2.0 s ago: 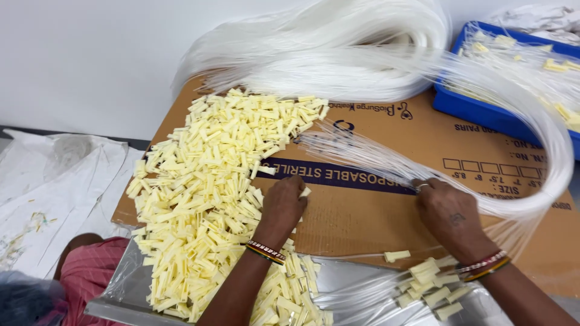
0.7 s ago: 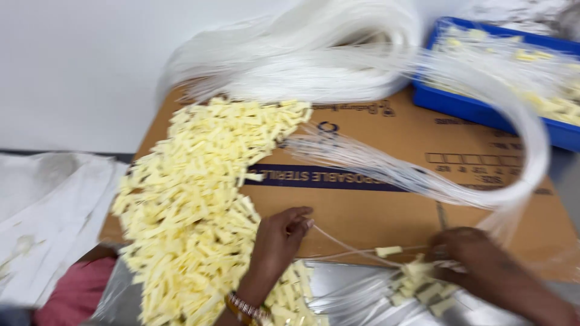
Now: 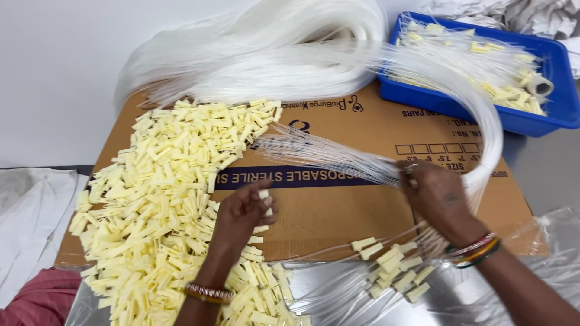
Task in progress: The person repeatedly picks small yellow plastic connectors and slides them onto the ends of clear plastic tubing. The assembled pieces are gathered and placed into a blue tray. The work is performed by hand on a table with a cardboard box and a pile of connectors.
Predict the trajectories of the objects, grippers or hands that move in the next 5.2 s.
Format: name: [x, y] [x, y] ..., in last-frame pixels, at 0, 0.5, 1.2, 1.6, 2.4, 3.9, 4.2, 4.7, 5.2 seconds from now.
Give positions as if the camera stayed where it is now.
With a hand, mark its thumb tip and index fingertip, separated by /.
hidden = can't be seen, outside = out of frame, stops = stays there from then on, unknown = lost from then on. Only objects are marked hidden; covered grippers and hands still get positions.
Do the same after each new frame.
yellow plastic connector: [266, 201] [274, 205] [270, 204] [275, 205] [360, 241] hidden hidden hidden hidden
yellow plastic connector: hidden hidden hidden hidden [264, 224] [271, 198] [281, 202] [311, 219] [363, 241]
clear plastic tube: [394, 168] [321, 237] [333, 232] [329, 236] [321, 248] hidden hidden hidden hidden
clear plastic tube: hidden hidden hidden hidden [402, 187] [300, 217] [320, 225] [323, 229] [327, 248]
left hand: [269, 201]/[270, 184] [268, 207]/[269, 190] [273, 206]/[262, 186] [279, 207]/[269, 188] [260, 231]/[261, 224] [275, 201]/[265, 192] [274, 201]/[274, 186] [312, 221]/[309, 202] [236, 180]/[230, 170]
right hand: [398, 172]/[397, 168] [333, 252]/[330, 240] [349, 252]/[342, 238] [345, 253]/[339, 240] [415, 206]/[415, 200] [306, 224]/[303, 216] [329, 235]/[329, 232] [321, 230]/[322, 210] [401, 200]/[399, 197]

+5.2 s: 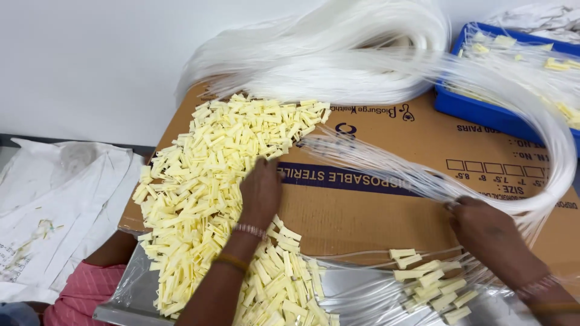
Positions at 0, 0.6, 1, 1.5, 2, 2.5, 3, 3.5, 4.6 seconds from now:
yellow plastic connector: hidden [302, 179] [301, 186] [314, 200] [329, 210] [443, 271] hidden hidden hidden
yellow plastic connector: hidden hidden hidden hidden hidden hidden hidden [286, 168] [295, 196]
clear plastic tube: hidden hidden [363, 201] [359, 236] [360, 231] [381, 254] hidden hidden hidden
tied bundle of clear tubing: [562, 149] [562, 149] [562, 149] [562, 149] [562, 149] [562, 149] [524, 158] [541, 150] [550, 150]
left hand: [281, 173]/[276, 163] [305, 190]/[303, 169] [311, 194]/[315, 178] [314, 203]/[310, 183] [335, 214]/[326, 191] [336, 229]/[336, 219] [419, 309]/[423, 278] [281, 168]/[286, 162] [295, 196]/[290, 182]
right hand: [452, 216]/[450, 213] [426, 204]/[425, 202] [374, 220]/[367, 198] [373, 253]/[371, 244] [371, 245]/[370, 229] [458, 279]/[452, 261] [466, 224]/[467, 200] [445, 206]/[443, 207] [346, 226]/[344, 218]

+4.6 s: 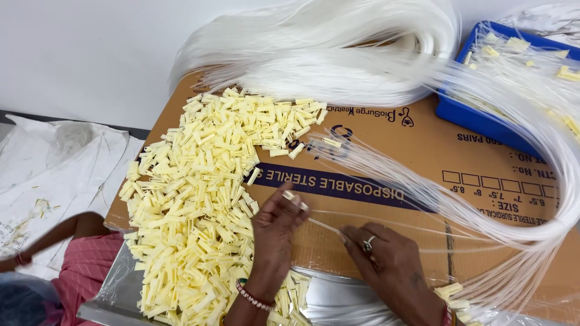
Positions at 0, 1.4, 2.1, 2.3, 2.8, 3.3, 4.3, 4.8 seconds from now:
yellow plastic connector: hidden [273, 180] [324, 208] [325, 209] [325, 210] [327, 216] [329, 217] [338, 221]
clear plastic tube: hidden [363, 223] [360, 250] [363, 251] [365, 251] [367, 250] [363, 244] [364, 244]
left hand: [295, 201]/[291, 184] [277, 183]/[272, 172] [322, 208]/[324, 191] [326, 208]/[325, 192] [327, 212]/[321, 193] [321, 213]/[318, 207] [332, 214]/[332, 203] [341, 218]/[342, 206]
right hand: [347, 239]/[346, 230] [391, 231]/[382, 219] [378, 272]/[376, 259] [380, 272]/[378, 257] [380, 267]/[379, 260] [383, 267]/[385, 256] [377, 257]/[375, 252] [377, 259]/[375, 250]

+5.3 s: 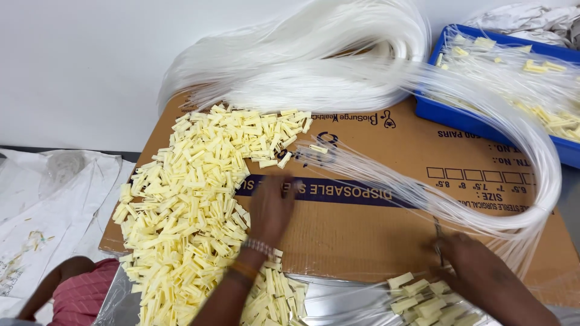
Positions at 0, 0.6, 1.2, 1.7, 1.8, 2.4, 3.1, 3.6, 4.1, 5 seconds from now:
yellow plastic connector: [267, 163] [292, 189] [317, 216] [322, 219] [322, 219] [347, 248] [402, 281] hidden hidden hidden
yellow plastic connector: hidden hidden hidden hidden hidden hidden [269, 182] [292, 202] [311, 213] [322, 224]
clear plastic tube: hidden [366, 197] [357, 252] [360, 250] [360, 253] [358, 262] [366, 285] hidden hidden hidden
clear plastic tube: hidden hidden hidden hidden hidden hidden [425, 208] [349, 220] [356, 253] [354, 248]
left hand: [299, 185]/[288, 179] [298, 198]/[304, 188] [320, 219]/[319, 199] [327, 222]/[321, 199] [326, 223]/[320, 198] [354, 251]/[354, 231] [269, 182]/[272, 172] [296, 199]/[296, 188] [308, 212]/[310, 195] [327, 225]/[322, 204]
right hand: [427, 275]/[423, 256] [378, 208]/[377, 203] [373, 266]/[370, 263] [374, 265]/[372, 258] [375, 266]/[371, 259] [364, 265]/[364, 235] [448, 224]/[445, 223] [370, 235]/[364, 224] [372, 269]/[371, 265] [364, 262]/[363, 253]

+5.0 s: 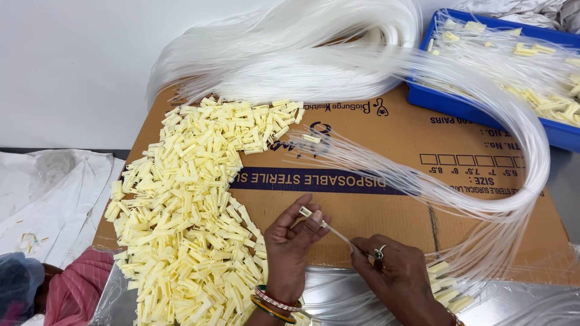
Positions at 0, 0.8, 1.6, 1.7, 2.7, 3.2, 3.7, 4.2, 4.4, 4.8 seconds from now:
yellow plastic connector: [313, 217] [394, 271] hidden hidden hidden hidden hidden hidden hidden hidden
yellow plastic connector: hidden hidden [284, 189] [295, 202] [397, 267] hidden hidden hidden hidden hidden
yellow plastic connector: hidden hidden [248, 155] [248, 155] [248, 155] [277, 179] [293, 204] [315, 222] [314, 223] [355, 243]
clear plastic tube: [344, 239] [356, 275] hidden hidden hidden hidden hidden hidden hidden hidden
clear plastic tube: hidden [412, 200] [308, 226] [319, 232] [357, 270] hidden hidden hidden hidden hidden
clear plastic tube: hidden hidden hidden hidden hidden [428, 186] [335, 232] [337, 241] [346, 238] [337, 233]
left hand: [316, 218]/[311, 197] [258, 158]/[256, 155] [283, 192]/[281, 175] [296, 207]/[292, 184] [270, 182]/[271, 171] [279, 187]/[274, 170] [292, 208]/[291, 186] [322, 227]/[313, 202] [320, 227]/[311, 204] [323, 227]/[327, 217]
right hand: [353, 252]/[352, 244] [434, 218]/[430, 215] [332, 237]/[326, 225] [333, 247]/[329, 235] [423, 245]/[423, 231] [437, 194]/[438, 191] [343, 248]/[342, 239] [350, 242]/[354, 223] [357, 237]/[354, 239] [371, 255]/[366, 240]

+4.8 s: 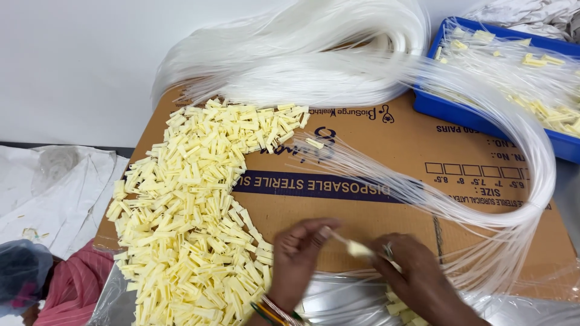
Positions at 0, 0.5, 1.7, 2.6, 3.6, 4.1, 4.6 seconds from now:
yellow plastic connector: [359, 249] [391, 274] hidden hidden hidden hidden hidden
yellow plastic connector: [314, 143] [316, 151] [308, 213] [310, 215] [393, 268] stops
clear plastic tube: [341, 238] [354, 279] hidden hidden hidden hidden hidden
clear plastic tube: hidden [414, 206] [346, 238] [348, 244] [352, 274] stops
left hand: [329, 232]/[333, 222] [315, 148]/[322, 147] [304, 211]/[306, 199] [305, 214]/[305, 200] [257, 164]/[244, 162] [253, 160]/[252, 152] [248, 179]/[259, 165]
right hand: [375, 261]/[370, 246] [436, 219]/[431, 216] [360, 250]/[358, 246] [359, 259]/[360, 252] [443, 220]/[448, 220] [428, 198]/[428, 190] [384, 167]/[391, 175]

